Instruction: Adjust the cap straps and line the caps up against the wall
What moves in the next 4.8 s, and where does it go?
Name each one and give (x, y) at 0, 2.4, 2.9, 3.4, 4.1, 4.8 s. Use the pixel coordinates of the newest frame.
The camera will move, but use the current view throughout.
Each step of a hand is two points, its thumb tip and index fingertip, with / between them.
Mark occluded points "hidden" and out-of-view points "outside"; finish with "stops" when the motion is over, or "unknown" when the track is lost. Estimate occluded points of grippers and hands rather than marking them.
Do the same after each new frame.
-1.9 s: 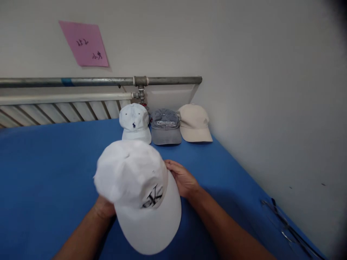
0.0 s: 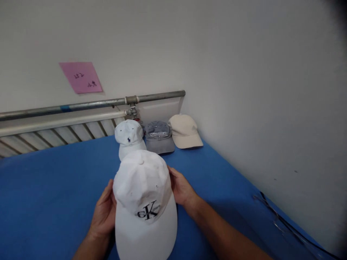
white cap with black CK logo: (145, 205) (139, 236) (138, 236) (148, 213) (154, 204) (156, 203)
right hand: (164, 165)/(161, 168) (151, 180)/(148, 183) (151, 181)/(149, 184) (165, 170)/(162, 169) (170, 168)/(169, 168) (170, 165)/(169, 165)

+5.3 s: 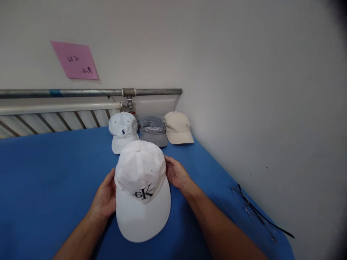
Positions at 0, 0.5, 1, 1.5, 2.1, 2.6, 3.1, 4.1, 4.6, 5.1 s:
white cap with black CK logo: (142, 189) (127, 175) (131, 164) (135, 157) stops
left hand: (119, 172)/(126, 164) (108, 169)/(113, 160) (113, 168)/(119, 163) (128, 179)/(132, 170) (129, 177)/(130, 169) (129, 177)/(130, 169) (129, 177)/(130, 166) (130, 177)/(131, 167) stops
right hand: (163, 156)/(162, 158) (152, 172)/(149, 171) (155, 173)/(151, 166) (155, 174)/(154, 166) (155, 178)/(153, 168) (159, 178)/(154, 169) (158, 177)/(155, 169) (157, 176)/(154, 168) stops

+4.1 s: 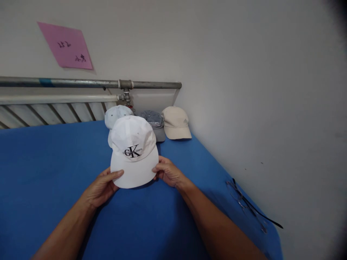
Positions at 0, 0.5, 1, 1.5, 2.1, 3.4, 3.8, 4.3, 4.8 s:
white cap with black CK logo: (134, 152) (134, 152) (134, 152) (134, 152) (134, 151) (135, 151) (135, 151) (135, 150) (140, 157)
left hand: (125, 170)/(127, 161) (126, 170)/(128, 162) (127, 170)/(128, 163) (127, 170)/(129, 163) (127, 170)/(130, 163) (126, 171)/(130, 162) (127, 171)/(130, 162) (129, 171)/(130, 162) (128, 176)/(133, 167)
right hand: (153, 170)/(150, 162) (152, 169)/(151, 161) (151, 168)/(151, 161) (150, 158)/(150, 160) (150, 160)/(151, 161) (154, 169)/(153, 162) (152, 167)/(151, 160) (148, 165)/(149, 158) (163, 152)/(164, 152)

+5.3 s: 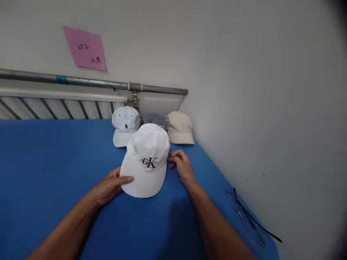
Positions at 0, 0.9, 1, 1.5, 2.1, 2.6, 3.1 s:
white cap with black CK logo: (146, 160) (147, 160) (146, 160) (146, 160) (147, 160) (146, 160) (133, 146)
left hand: (134, 177)/(138, 168) (135, 177)/(138, 168) (134, 177)/(138, 168) (135, 177)/(138, 168) (134, 177)/(138, 167) (131, 178)/(137, 167) (124, 171)/(128, 157)
right hand: (173, 158)/(173, 157) (175, 160)/(175, 159) (175, 160)/(176, 159) (174, 160)/(176, 159) (171, 160)/(172, 159) (168, 156)/(168, 154) (156, 164)/(155, 163)

